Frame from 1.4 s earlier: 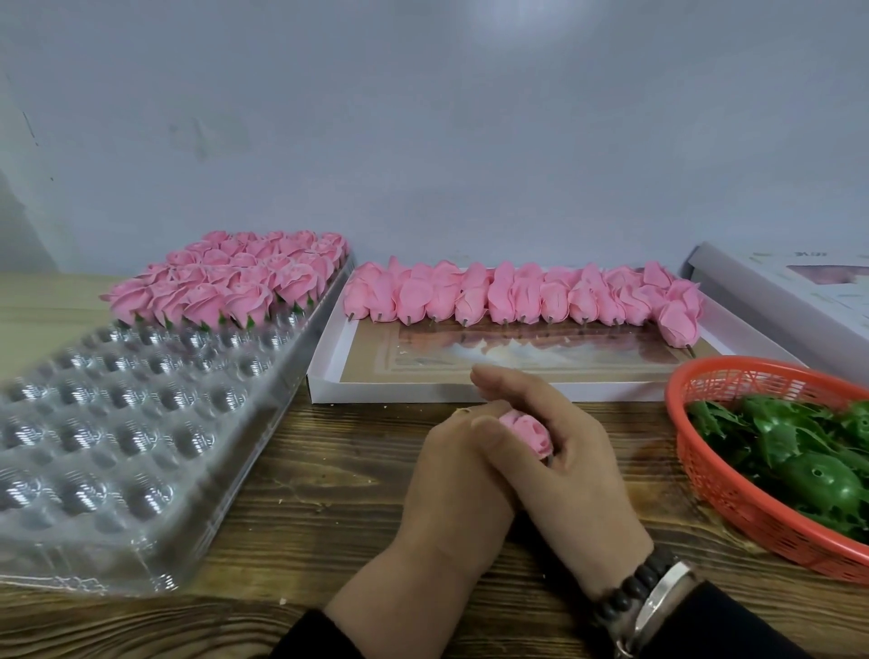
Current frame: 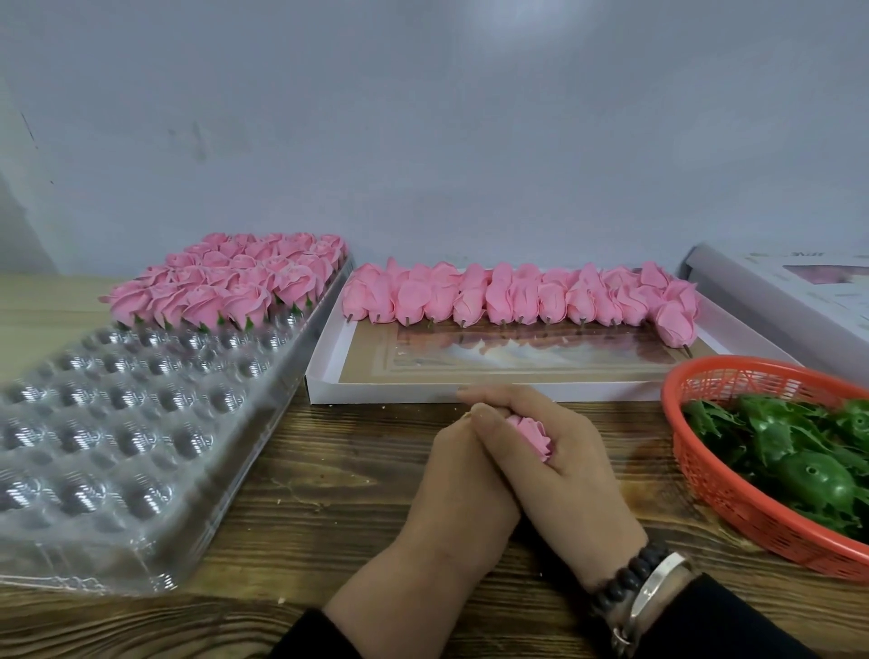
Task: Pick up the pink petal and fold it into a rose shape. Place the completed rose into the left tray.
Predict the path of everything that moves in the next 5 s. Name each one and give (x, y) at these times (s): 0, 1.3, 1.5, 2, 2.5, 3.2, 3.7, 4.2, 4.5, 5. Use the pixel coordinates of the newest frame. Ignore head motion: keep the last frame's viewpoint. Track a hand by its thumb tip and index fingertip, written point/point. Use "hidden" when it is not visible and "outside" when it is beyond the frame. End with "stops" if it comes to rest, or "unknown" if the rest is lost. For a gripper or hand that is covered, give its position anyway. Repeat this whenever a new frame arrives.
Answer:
pink rose with green base: (530, 436) (477, 431) (481, 435) (492, 435) (516, 413) (503, 424) (486, 406) (287, 256) (265, 260) (291, 283)
left hand: (534, 436)/(567, 447) (493, 449)/(510, 436) (498, 446)/(510, 434) (509, 461)/(519, 402) (507, 451)/(517, 399) (512, 439)/(505, 414) (499, 426)/(483, 403) (310, 252)/(271, 247) (288, 263)/(237, 225) (303, 296)/(276, 271)
right hand: (464, 418)/(448, 398) (454, 451)/(441, 410) (456, 456)/(444, 420) (471, 452)/(468, 427) (506, 410)/(514, 397) (493, 416)/(493, 408) (485, 393)/(481, 386) (488, 398)/(479, 382) (483, 401)/(474, 383) (477, 406)/(469, 387)

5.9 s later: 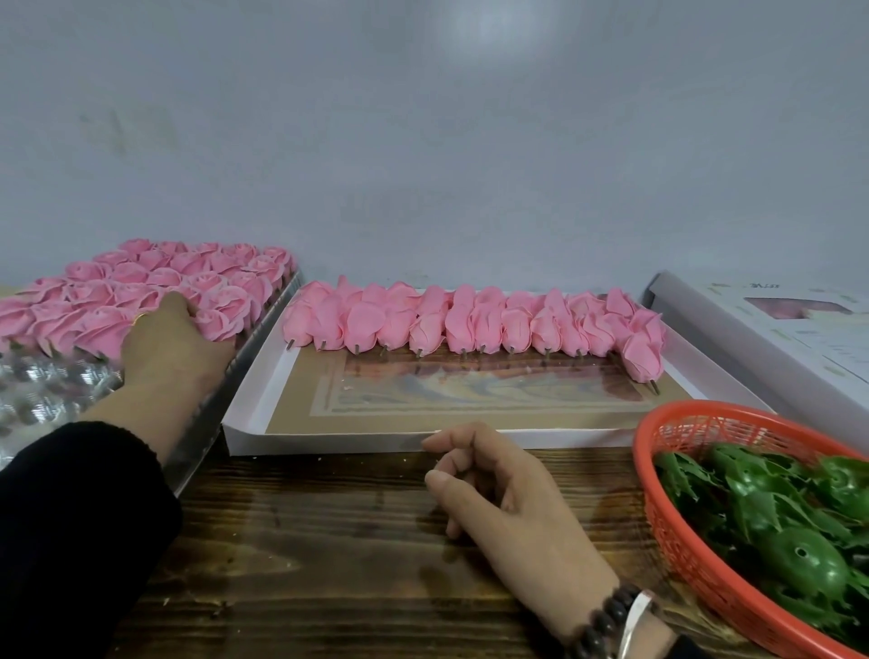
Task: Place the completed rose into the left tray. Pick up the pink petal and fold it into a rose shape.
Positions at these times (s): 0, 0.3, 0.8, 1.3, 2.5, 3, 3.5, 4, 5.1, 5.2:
pink rose with green base: (221, 315) (218, 318) (221, 313) (204, 336) stops
pink rose bud: (641, 357) (641, 357) (641, 357) (641, 357) (636, 346) (558, 276) (409, 465) (408, 467) (376, 454) (392, 465)
left hand: (231, 344)/(194, 316) (236, 348)/(195, 334) (261, 336)/(196, 316) (438, 469)/(457, 501) (473, 472)/(462, 526) (469, 458)/(475, 493) (422, 470)/(494, 447) (443, 458)/(469, 465) (436, 462)/(434, 485) (438, 477)/(438, 506)
right hand: (419, 477)/(413, 452) (419, 479)/(413, 459) (418, 479)/(413, 462) (440, 479)/(417, 469) (624, 384)/(622, 374) (560, 309)/(532, 299) (465, 490)/(390, 478) (425, 507)/(456, 519) (429, 485)/(437, 461) (406, 508)/(434, 423)

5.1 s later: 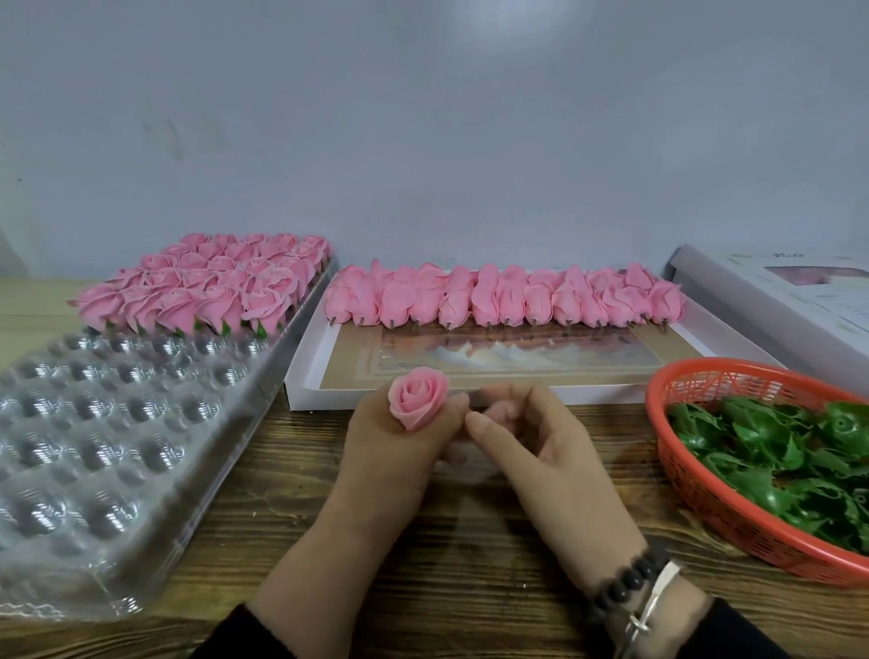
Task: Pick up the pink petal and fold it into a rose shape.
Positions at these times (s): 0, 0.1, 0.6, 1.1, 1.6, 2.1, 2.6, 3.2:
pink rose bud: (418, 398) (432, 406) (469, 440) (415, 396) (424, 411) (441, 419) (455, 425) (471, 443)
left hand: (469, 405)/(469, 423) (471, 419)/(473, 436) (497, 454)/(497, 441) (492, 396)/(490, 408) (477, 384)/(503, 394) (482, 389)/(504, 420) (487, 441)/(489, 409) (523, 484)/(458, 333)
right hand: (464, 422)/(470, 404) (446, 439)/(467, 370) (443, 449)/(447, 440) (474, 412)/(487, 376) (431, 457)/(444, 424) (433, 451)/(437, 466) (448, 456)/(425, 376) (460, 455)/(455, 435)

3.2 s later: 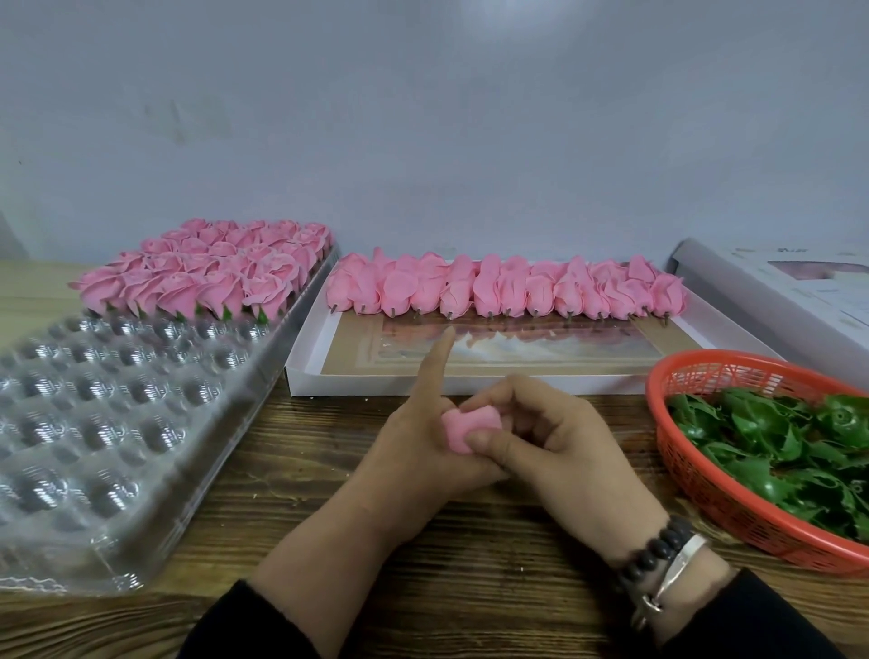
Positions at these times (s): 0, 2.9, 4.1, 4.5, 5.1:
right hand: (460, 440)/(456, 420) (474, 419)/(477, 403) (478, 417)/(478, 403) (479, 419)/(476, 404) (561, 435)/(533, 412)

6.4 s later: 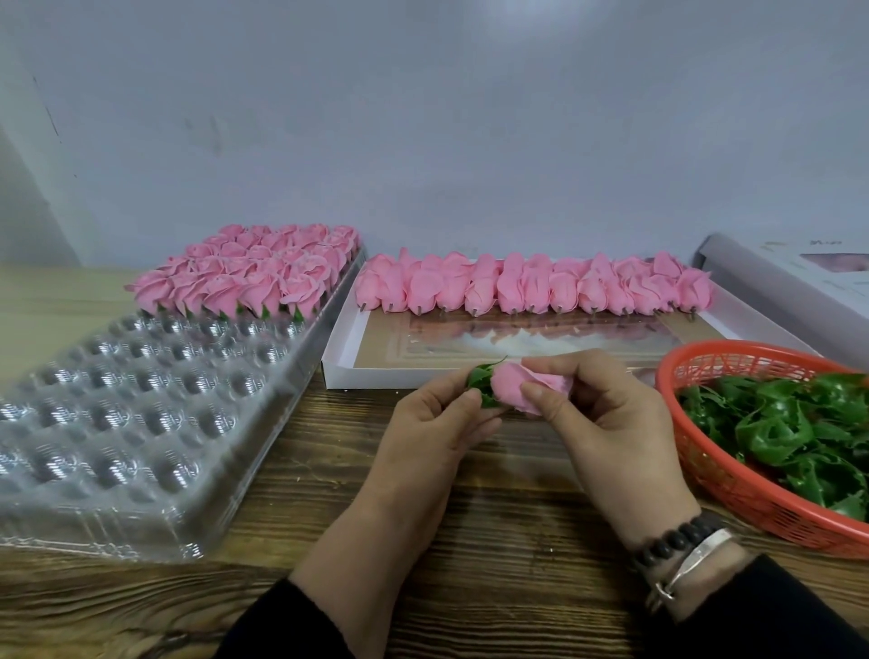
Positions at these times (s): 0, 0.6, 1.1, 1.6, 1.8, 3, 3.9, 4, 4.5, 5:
pink rose bud: (525, 387) (523, 391) (518, 400) (496, 421) (477, 403) (427, 396) (440, 392) (444, 392) (473, 403) (487, 421)
green plastic calyx: (483, 385) (488, 390) (489, 400) hidden hidden (460, 417) (475, 421) (481, 417) hidden hidden
left hand: (483, 391)/(506, 368) (493, 403)/(527, 374) (501, 428)/(523, 390) (522, 436)/(546, 405) (524, 416)/(529, 422) (468, 355)/(494, 376) (499, 368)/(499, 388) (512, 372)/(499, 399) (501, 417)/(511, 396) (513, 441)/(495, 319)
right hand: (516, 387)/(520, 372) (513, 392)/(514, 374) (503, 398)/(504, 396) (470, 433)/(466, 404) (496, 389)/(483, 338) (436, 451)/(459, 389) (448, 441)/(468, 411) (450, 442)/(470, 426) (475, 437)/(458, 371) (466, 431)/(463, 422)

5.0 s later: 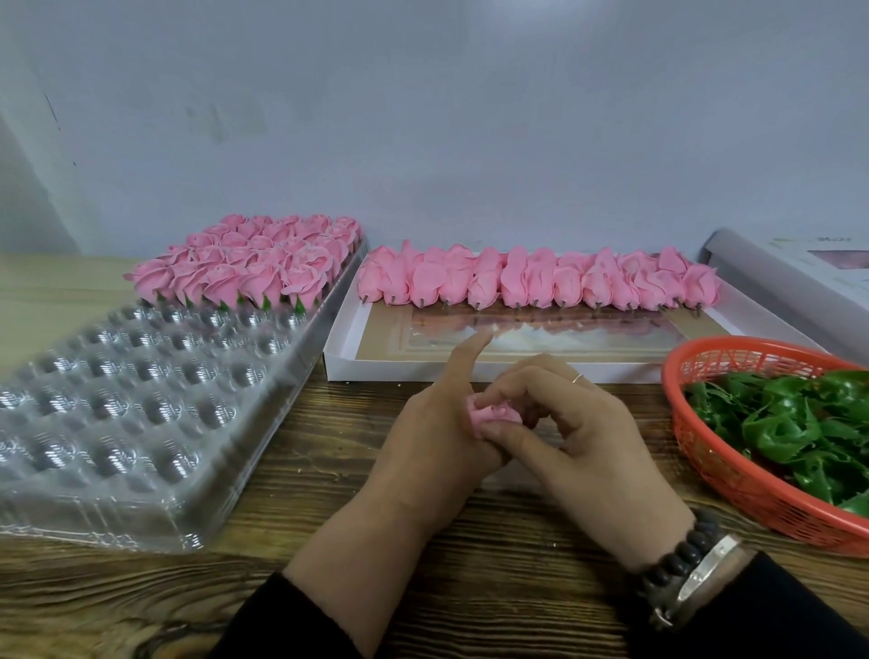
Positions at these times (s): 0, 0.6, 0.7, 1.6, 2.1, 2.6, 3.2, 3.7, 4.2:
pink rose bud: (492, 414) (490, 423) (492, 426) (499, 418) (514, 414) (497, 405) (511, 415) (491, 400) hidden
left hand: (516, 435)/(500, 312) (519, 443)/(513, 421) (530, 449)/(523, 418) (535, 420)/(543, 423) (532, 418)/(553, 430) (534, 409)/(541, 427) (525, 414)/(557, 423) (528, 410)/(521, 420) (525, 423)/(551, 397)
right hand: (470, 424)/(468, 416) (474, 428)/(474, 425) (470, 431)/(472, 432) (491, 354)/(459, 357) (456, 414)/(448, 393) (480, 406)/(465, 345) (464, 402)/(438, 381) (461, 448)/(460, 355) (466, 391)/(423, 400)

